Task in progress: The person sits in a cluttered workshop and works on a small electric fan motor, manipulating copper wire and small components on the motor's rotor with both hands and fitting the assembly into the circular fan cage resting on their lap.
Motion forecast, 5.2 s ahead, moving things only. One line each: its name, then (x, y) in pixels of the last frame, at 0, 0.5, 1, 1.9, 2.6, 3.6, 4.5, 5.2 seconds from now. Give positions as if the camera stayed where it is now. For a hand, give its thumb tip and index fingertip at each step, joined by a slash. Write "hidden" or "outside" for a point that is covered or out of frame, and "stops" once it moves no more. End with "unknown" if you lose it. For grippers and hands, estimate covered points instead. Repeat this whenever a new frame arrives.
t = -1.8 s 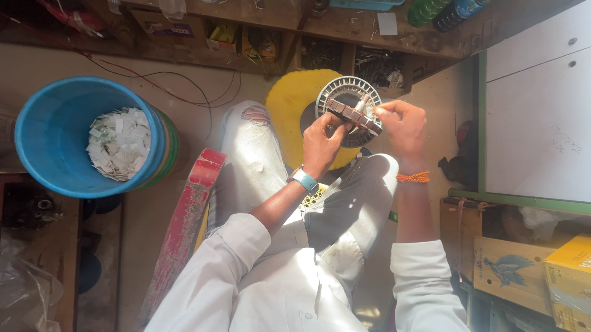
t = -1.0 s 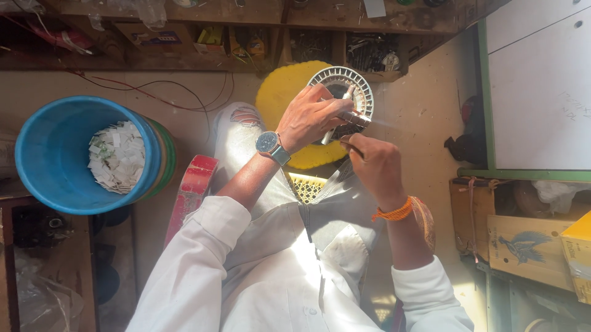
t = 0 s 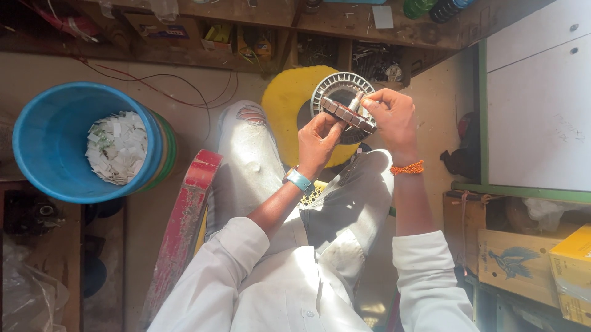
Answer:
metal motor rotor with shaft: (348, 115) (359, 118) (358, 120) (345, 114) (359, 120) (342, 113) (356, 119) (360, 120)
thin copper winding wire: (364, 98) (395, 122) (357, 151) (361, 100) (386, 129) (354, 106) (385, 110) (372, 144)
left hand: (342, 123)/(341, 125) (352, 126)/(372, 100) (352, 126)/(362, 109) (337, 122)/(333, 126) (354, 126)/(373, 102) (335, 126)/(332, 131) (349, 129)/(361, 108) (354, 126)/(366, 111)
right hand: (367, 103)/(368, 104) (402, 120)/(400, 120) (351, 153)/(348, 146) (360, 101)/(361, 101) (392, 130)/(391, 130) (356, 110)/(358, 108) (388, 109)/(387, 109) (366, 142)/(367, 140)

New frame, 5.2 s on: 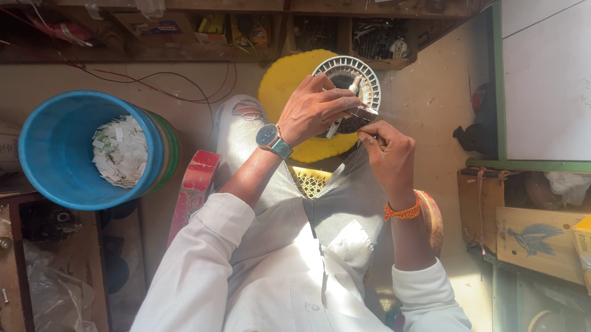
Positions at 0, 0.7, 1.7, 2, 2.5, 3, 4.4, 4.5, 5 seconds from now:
metal motor rotor with shaft: (356, 110) (344, 104) (352, 109) (355, 107) (355, 111) (351, 114) (339, 104) (342, 104) (353, 107)
thin copper winding wire: (369, 136) (357, 147) (387, 110) (377, 132) (359, 141) (356, 148) (351, 89) (357, 88) (393, 120)
left hand: (348, 117)/(359, 101) (330, 131)/(331, 127) (349, 119)/(360, 93) (350, 116)/(365, 92) (349, 118)/(362, 103) (348, 120)/(358, 107) (331, 115)/(332, 118) (334, 114)/(333, 117) (349, 115)/(364, 91)
right hand: (362, 134)/(363, 131) (349, 145)/(352, 142) (393, 111)/(391, 110) (375, 135)/(377, 130) (350, 139)/(352, 136) (349, 144)/(347, 136) (353, 91)/(352, 89) (359, 93)/(358, 92) (395, 123)/(395, 118)

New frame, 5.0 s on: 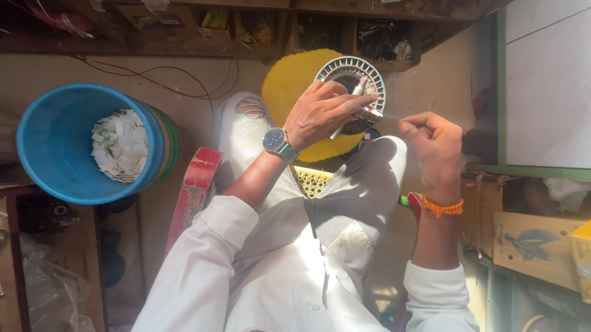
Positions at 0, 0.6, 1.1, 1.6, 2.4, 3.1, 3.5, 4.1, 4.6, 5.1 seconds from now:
metal motor rotor with shaft: (359, 110) (356, 106) (344, 104) (349, 106) (359, 110) (349, 106) (343, 105) (352, 107) (362, 112) (355, 108)
thin copper winding wire: (399, 124) (348, 150) (355, 98) (381, 94) (364, 144) (355, 160) (357, 96) (391, 110) (387, 140) (345, 148)
left hand: (355, 118)/(372, 93) (339, 131)/(357, 124) (337, 116)/(337, 122) (347, 119)/(339, 108) (356, 120)/(363, 99) (337, 142)/(341, 137) (337, 122)/(337, 123) (347, 123)/(338, 105) (357, 119)/(371, 97) (336, 132)/(351, 126)
right hand: (401, 127)/(402, 122) (346, 151)/(347, 146) (356, 98)/(358, 95) (383, 94)/(382, 92) (360, 141)/(355, 132) (345, 158)/(345, 150) (355, 97)/(353, 91) (397, 110)/(394, 107) (386, 144)/(385, 137) (339, 147)/(340, 141)

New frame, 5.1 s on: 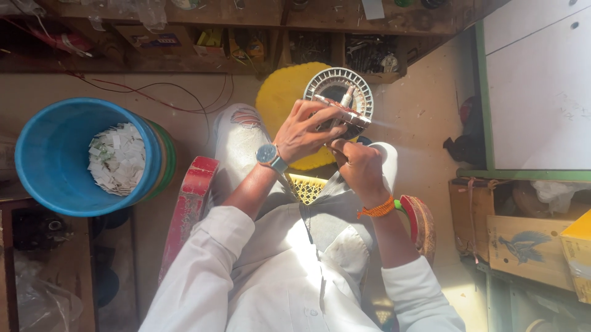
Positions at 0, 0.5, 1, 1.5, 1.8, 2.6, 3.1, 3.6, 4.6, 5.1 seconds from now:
metal motor rotor with shaft: (344, 112) (336, 110) (330, 111) (337, 109) (339, 112) (349, 116) (345, 118) (334, 110) (351, 115) (358, 114)
thin copper winding wire: (337, 150) (331, 138) (339, 100) (363, 98) (380, 109) (350, 156) (340, 158) (348, 117) (390, 119) (373, 152)
left hand: (328, 135)/(341, 128) (328, 136)/(330, 129) (326, 124)/(331, 128) (334, 119)/(334, 124) (335, 124)/(325, 106) (344, 123)/(352, 100) (334, 124)/(353, 111) (328, 128)/(325, 132) (349, 125)/(362, 102) (352, 126)/(362, 106)
right hand: (331, 150)/(332, 144) (328, 142)/(326, 137) (344, 100)/(342, 99) (365, 99)/(365, 98) (384, 109)/(383, 109) (344, 153)/(345, 152) (337, 161)/(334, 155) (346, 121)/(349, 117) (395, 119)/(393, 120) (366, 151)/(366, 144)

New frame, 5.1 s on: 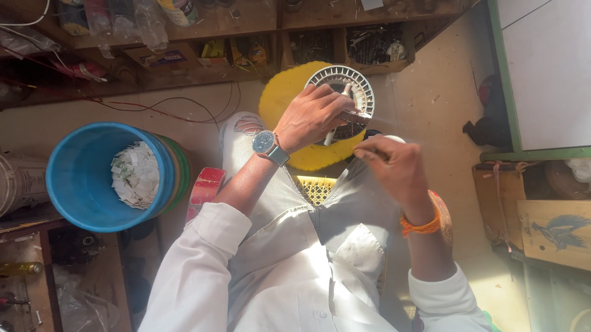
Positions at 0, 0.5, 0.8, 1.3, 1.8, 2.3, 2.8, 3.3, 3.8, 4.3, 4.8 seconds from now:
metal motor rotor with shaft: (350, 113) (348, 115) (339, 119) (344, 113) (335, 110) (342, 107) (350, 110) (349, 112) (351, 112) (343, 109) (330, 109)
thin copper winding wire: (367, 151) (345, 157) (348, 161) (352, 166) (347, 97) (371, 104) (381, 137) (356, 143) (353, 151) (348, 146) (343, 95)
left hand: (344, 126)/(351, 106) (344, 126)/(351, 105) (329, 146)/(353, 122) (337, 145)/(341, 141) (327, 122)/(327, 126) (337, 117)/(322, 107) (341, 119)/(353, 99) (338, 122)/(348, 100) (342, 127)/(353, 98) (338, 139)/(337, 135) (328, 123)/(327, 125)
right hand: (359, 151)/(359, 144) (337, 158)/(336, 153) (342, 164)/(336, 156) (349, 169)/(347, 163) (345, 97)/(346, 92) (374, 105)/(373, 103) (374, 138)/(373, 132) (349, 142)/(348, 135) (348, 150)/(346, 142) (350, 150)/(349, 145) (343, 97)/(344, 93)

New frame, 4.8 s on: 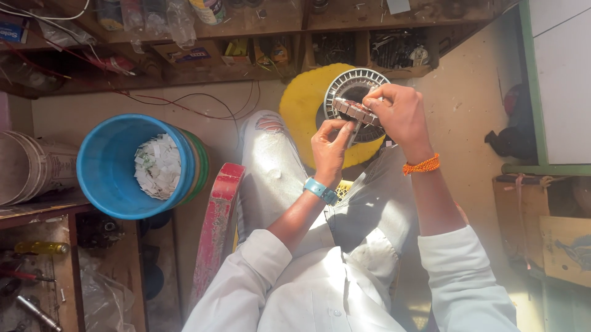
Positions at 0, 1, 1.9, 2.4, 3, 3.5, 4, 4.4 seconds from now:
metal motor rotor with shaft: (356, 112) (376, 114) (375, 115) (367, 114) (364, 111) (376, 115) stops
thin copper winding wire: (369, 99) (389, 146) (371, 153) (383, 120) (390, 99) (412, 126) (376, 149) (366, 154)
left hand: (352, 126)/(351, 128) (365, 125)/(374, 105) (351, 131)/(378, 120) (358, 134)/(351, 136) (359, 121)/(350, 122) (370, 128)/(382, 105) (368, 127)/(373, 105) (367, 128)/(377, 109)
right hand: (370, 100)/(371, 97) (380, 144)/(380, 136) (370, 155)/(366, 148) (377, 123)/(378, 118) (393, 101)/(393, 99) (414, 129)/(415, 124) (371, 149)/(368, 143) (363, 155)/(362, 150)

